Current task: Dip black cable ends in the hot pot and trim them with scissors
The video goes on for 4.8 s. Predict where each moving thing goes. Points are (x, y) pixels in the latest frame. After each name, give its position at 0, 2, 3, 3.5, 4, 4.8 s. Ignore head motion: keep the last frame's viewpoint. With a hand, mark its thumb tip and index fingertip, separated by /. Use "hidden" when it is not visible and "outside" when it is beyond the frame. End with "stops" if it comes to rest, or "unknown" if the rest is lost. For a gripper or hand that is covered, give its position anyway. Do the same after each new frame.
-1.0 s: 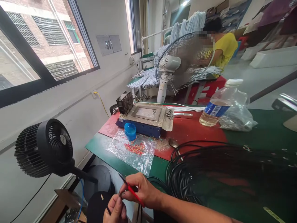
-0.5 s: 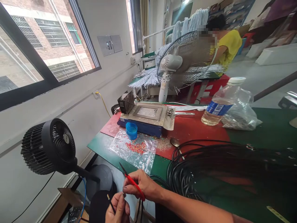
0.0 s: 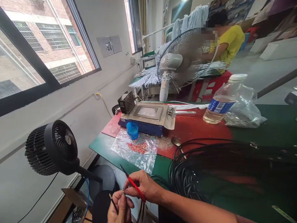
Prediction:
red-handled scissors: (133, 184) (135, 181) (135, 180) (134, 182) (130, 199) (134, 179)
black cable: (126, 198) (124, 198) (125, 198) (126, 199) (115, 196) (124, 197)
black cable: (114, 203) (112, 203) (111, 205) (113, 206) (102, 204) (112, 201)
left hand: (123, 193)/(126, 193) (122, 190)/(126, 191) (123, 193)/(125, 191) (124, 194)/(128, 194) (113, 190)/(115, 189) (123, 196)/(124, 192)
right hand: (127, 194)/(126, 192) (128, 188)/(126, 188) (127, 188)/(129, 190) (125, 190)/(127, 192) (126, 208)/(139, 201) (125, 183)/(131, 191)

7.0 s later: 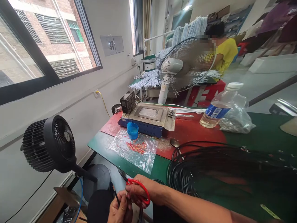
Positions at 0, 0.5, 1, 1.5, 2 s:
left hand: (125, 193)/(129, 199) (123, 191)/(127, 193) stops

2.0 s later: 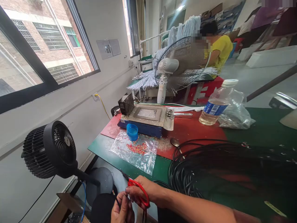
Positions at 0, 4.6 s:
red-handled scissors: (135, 186) (151, 105)
black cable: (128, 198) (156, 132)
right hand: (127, 189)/(137, 201) (148, 106)/(152, 107)

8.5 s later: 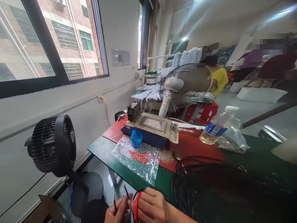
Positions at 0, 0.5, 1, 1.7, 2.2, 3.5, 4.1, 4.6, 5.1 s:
red-handled scissors: (137, 206) (137, 200) (137, 208) (137, 210) (137, 207) (216, 173) (192, 187) (143, 194) (137, 213)
black cable: (128, 196) (119, 197) (118, 199) (117, 202) (120, 201) (169, 170) hidden hidden hidden
black cable: hidden (107, 208) (108, 210) (110, 213) (111, 211) hidden (134, 210) (132, 210) (118, 203)
right hand: (137, 211)/(132, 210) (128, 210)/(133, 205) (130, 213)/outside (131, 204)/outside (131, 198)/outside (197, 162)/(195, 168) (180, 185)/(176, 183) (133, 200)/(134, 204) (131, 222)/(144, 217)

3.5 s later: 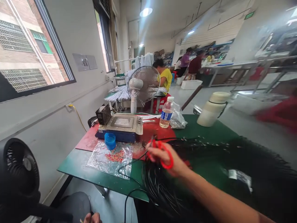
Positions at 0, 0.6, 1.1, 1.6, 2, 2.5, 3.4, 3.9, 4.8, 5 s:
red-handled scissors: (161, 152) (150, 170) (116, 195) (114, 217) (114, 217) (115, 199) (119, 199) (117, 199) (116, 195) (117, 195)
black cable: hidden (108, 217) (108, 217) (94, 218) (96, 218) (109, 217) (109, 215) (108, 215) (111, 217) (108, 215)
right hand: (148, 149)/(150, 154) (141, 172)/(140, 172) (105, 206)/(110, 210) outside/(121, 218) outside/(123, 217) (106, 202)/(116, 216) (107, 202)/(118, 215) (107, 210)/(119, 215) (107, 201)/(116, 212) (108, 200)/(118, 212)

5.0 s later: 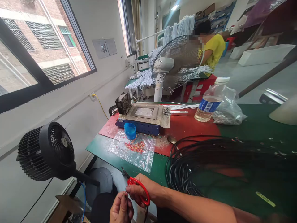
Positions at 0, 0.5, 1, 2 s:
red-handled scissors: (136, 185) (136, 184) (135, 188) (128, 205)
left hand: (125, 195)/(127, 193) (126, 195)/(126, 193) (125, 195)/(125, 192) (119, 194)/(120, 191)
right hand: (127, 188)/(137, 200) (126, 186)/(136, 201) (126, 192)/(134, 202) (127, 209)/(130, 209)

